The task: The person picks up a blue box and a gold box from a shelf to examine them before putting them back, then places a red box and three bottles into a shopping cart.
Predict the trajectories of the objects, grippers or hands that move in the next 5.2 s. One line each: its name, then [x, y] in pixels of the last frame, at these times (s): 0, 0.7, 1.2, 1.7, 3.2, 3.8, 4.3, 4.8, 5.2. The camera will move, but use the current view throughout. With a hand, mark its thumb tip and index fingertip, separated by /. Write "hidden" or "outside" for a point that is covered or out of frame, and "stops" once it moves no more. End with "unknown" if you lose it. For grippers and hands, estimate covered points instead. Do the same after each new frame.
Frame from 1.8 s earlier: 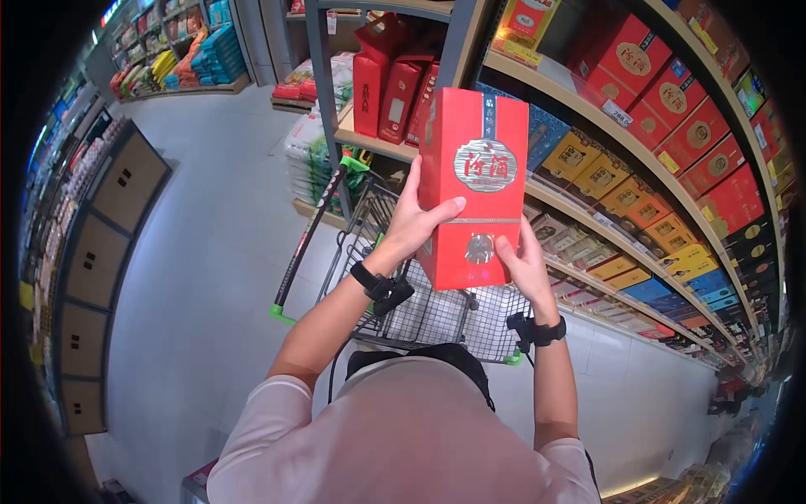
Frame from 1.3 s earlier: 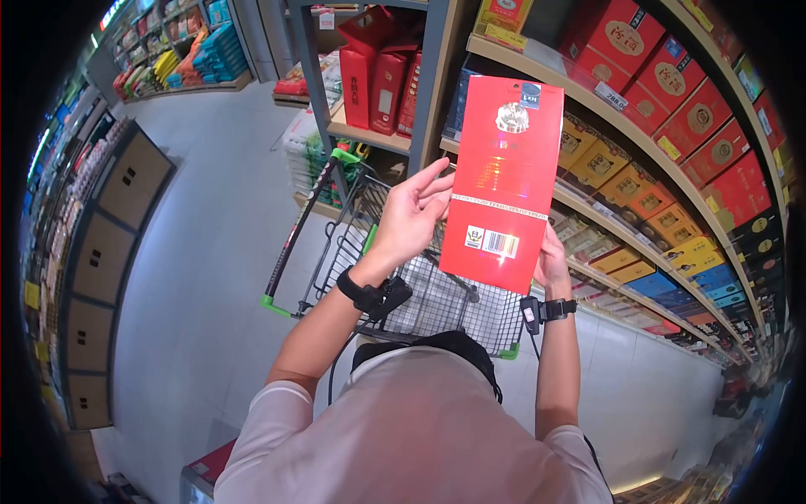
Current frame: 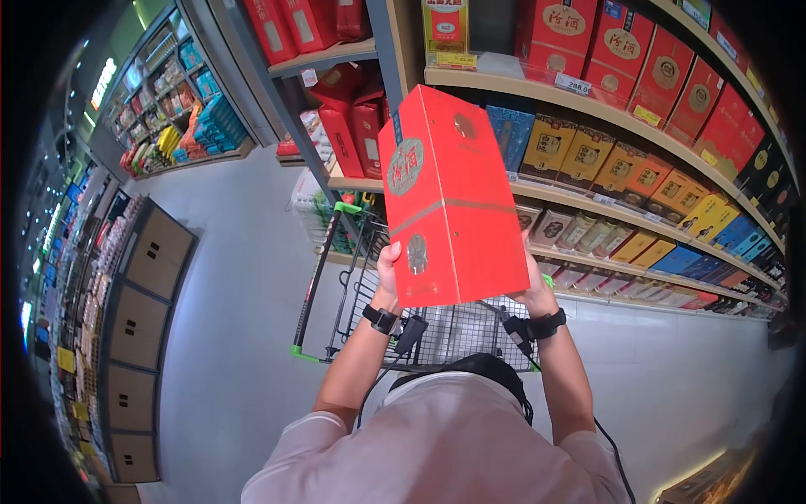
red liquor box with silver emblem: [451, 195] [465, 209] [489, 215] [515, 224] [565, 331] [648, 340] [645, 290] [590, 147] [554, 53]
left hand: [391, 241]/[422, 228] [397, 239]/[422, 229] [416, 239]/[451, 227] [446, 256]/[474, 242] [543, 339]/[549, 326] [634, 351]/[629, 336] [631, 312]/[618, 271] [568, 183]/[533, 114] [526, 107]/[497, 24]
right hand: [522, 230]/[479, 232] [494, 278]/[523, 213] [537, 281]/[549, 228] [574, 261]/[538, 255] [596, 359]/[595, 330] [667, 364]/[667, 332] [669, 311]/[669, 275] [616, 173]/[612, 162] [567, 85]/[577, 61]

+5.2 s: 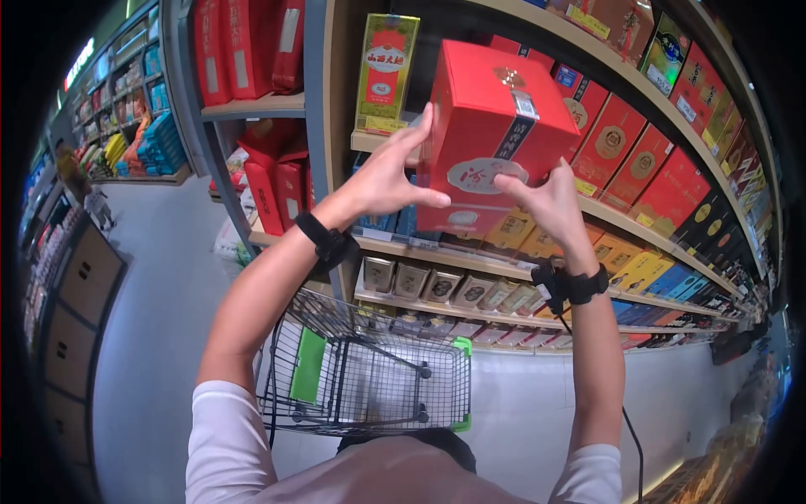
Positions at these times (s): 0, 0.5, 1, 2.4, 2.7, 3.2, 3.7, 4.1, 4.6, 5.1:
red liquor box with silver emblem: [491, 141] [479, 74] [472, 74] [444, 84] [443, 83] [441, 82] [441, 83] [431, 120] stops
left hand: [448, 204]/[433, 102] [419, 100]/[423, 62] [414, 92]/[418, 61] [422, 97]/[410, 72] [419, 102]/[405, 74] [426, 104]/[408, 79] [418, 123]/[404, 95] [389, 183]/[380, 161] [365, 314]/[360, 294] [346, 331]/[344, 323]
right hand: [498, 180]/[516, 149] [487, 99]/[500, 74] [468, 102]/[485, 84] [461, 101]/[482, 83] [461, 103]/[482, 85] [456, 112]/[480, 89] [463, 161]/[466, 145] [490, 253]/[493, 256] [493, 369]/[495, 357] [483, 377]/[486, 376]

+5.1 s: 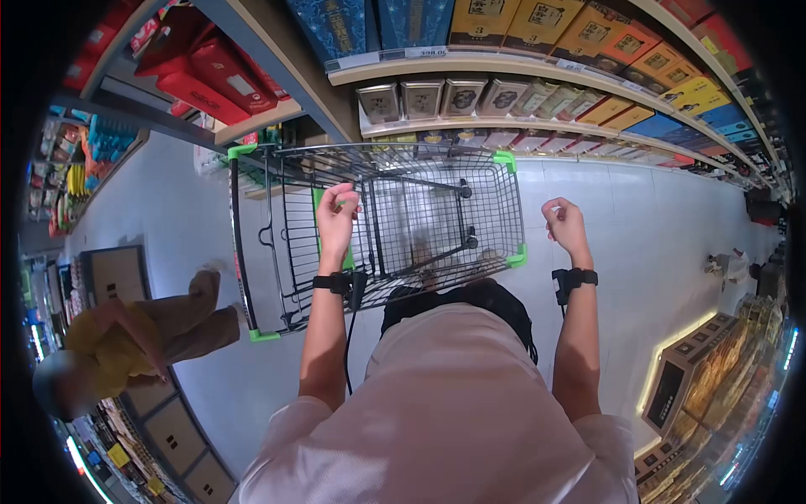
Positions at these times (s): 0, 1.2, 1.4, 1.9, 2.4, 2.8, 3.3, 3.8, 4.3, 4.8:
wire shopping cart with green trim: [390, 227] [390, 227] [390, 227] [390, 227] [395, 222] [391, 226] [394, 239] [419, 255] [482, 258] [538, 255]
left hand: [356, 197]/[351, 187] [332, 222]/[330, 235] [338, 229]/[335, 243] [355, 280]/[351, 292] [305, 315]/[299, 319] [252, 317]/[230, 309] [252, 323]/[248, 314] [270, 331]/[268, 329] [325, 328]/[318, 307] [410, 326]/[405, 293]
right hand: [543, 213]/[546, 210] [550, 240]/[560, 242] [546, 245]/[551, 242] [536, 243]/[541, 253] [504, 274]/[499, 260] [498, 291]/[494, 270] [477, 310]/[479, 287] [492, 331]/[491, 309] [541, 338]/[538, 313] [566, 323]/[570, 308]

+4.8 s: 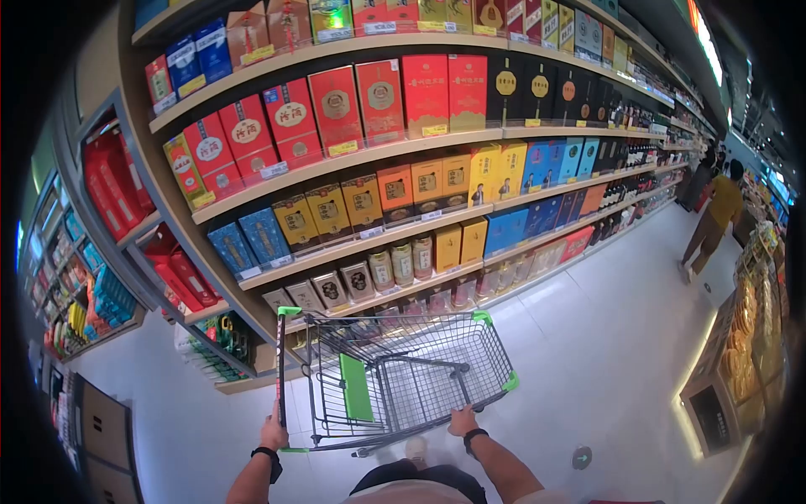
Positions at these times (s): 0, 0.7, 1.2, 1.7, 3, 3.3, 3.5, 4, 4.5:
wire shopping cart with green trim: [398, 378] [449, 354] [487, 342] [524, 324] [596, 270] [605, 265] [611, 259] [624, 251] [639, 244]
left hand: [283, 428]/[274, 402] [349, 403]/[351, 380] [401, 389]/[403, 366] [458, 360]/[458, 337] [584, 283]/[578, 267] [600, 276]/[594, 262] [606, 268]/[601, 256] [622, 254]/[616, 245] [641, 246]/[635, 238]
right hand: [451, 426]/[454, 412] [504, 404]/[508, 386] [549, 379]/[544, 365] [580, 354]/[576, 342] [640, 294]/[634, 283] [647, 282]/[641, 275] [650, 275]/[646, 272] [663, 261]/[656, 259] [675, 256]/[668, 252]

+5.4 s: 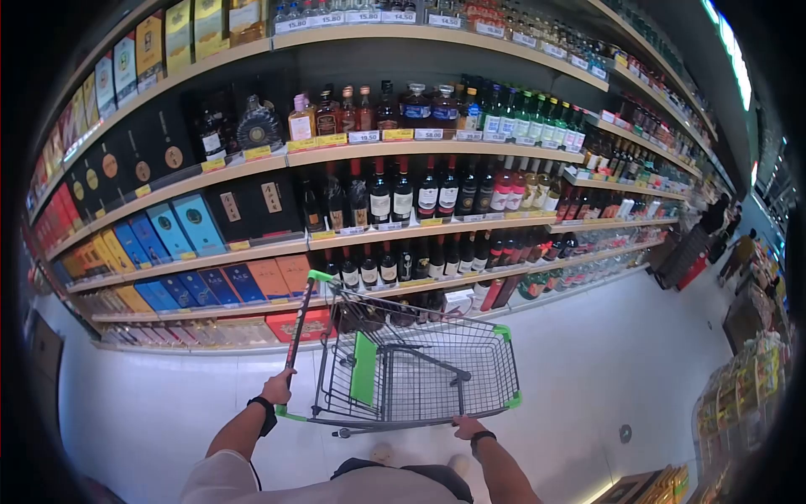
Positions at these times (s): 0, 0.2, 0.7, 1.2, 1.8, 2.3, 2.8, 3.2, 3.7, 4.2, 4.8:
wire shopping cart with green trim: [409, 365] [428, 360] [455, 362] [477, 360] [514, 346] [563, 338] [600, 323] [625, 313] [638, 306] [629, 299] [620, 296]
left hand: [286, 388]/[296, 371] [307, 397]/[314, 384] [354, 405]/[357, 396] [385, 407]/[385, 397] [426, 395]/[429, 386] [479, 377]/[482, 369] [544, 354]/[542, 348] [588, 338]/[585, 335] [614, 334]/[613, 333] [607, 338]/[605, 334] [601, 338]/[597, 332]
right hand: [457, 436]/[454, 415] [478, 431]/[475, 409] [512, 417]/[506, 393] [519, 412]/[525, 391] [552, 396]/[547, 381] [592, 382]/[583, 371] [623, 362]/[616, 355] [643, 360]/[637, 343] [654, 351]/[646, 335] [650, 333]/[643, 328] [649, 326]/[643, 321]

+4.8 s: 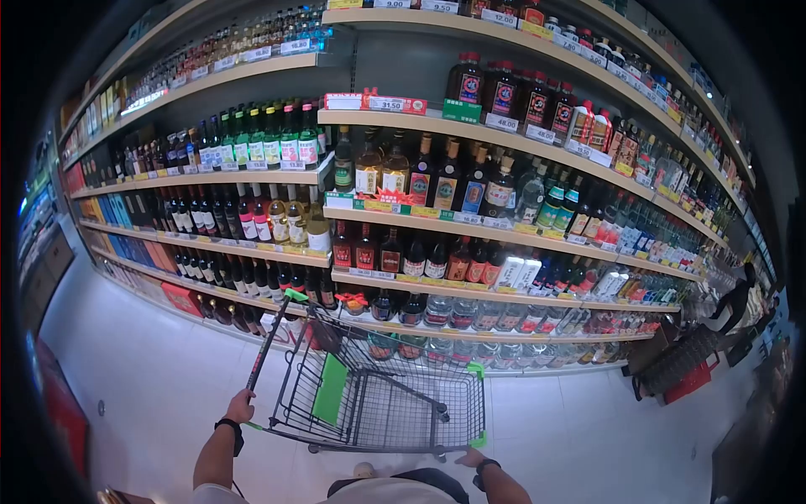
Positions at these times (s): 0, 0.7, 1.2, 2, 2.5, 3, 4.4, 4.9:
wire shopping cart with green trim: [375, 391] [369, 385] [366, 381] [368, 383] [368, 389] [379, 385] [385, 371] [385, 371]
left hand: [251, 408]/[253, 399] [330, 445]/[334, 440] [342, 440]/[343, 436] [340, 444]/[349, 437] [343, 449]/[354, 441] [357, 447]/[358, 433] [413, 383]/[408, 398] [403, 356]/[401, 368]
right hand: [453, 462]/[459, 448] [470, 451]/[474, 430] [465, 449]/[471, 430] [453, 457]/[454, 439] [462, 455]/[454, 439] [464, 448]/[458, 428] [519, 452]/[516, 460] [506, 436]/[503, 445]

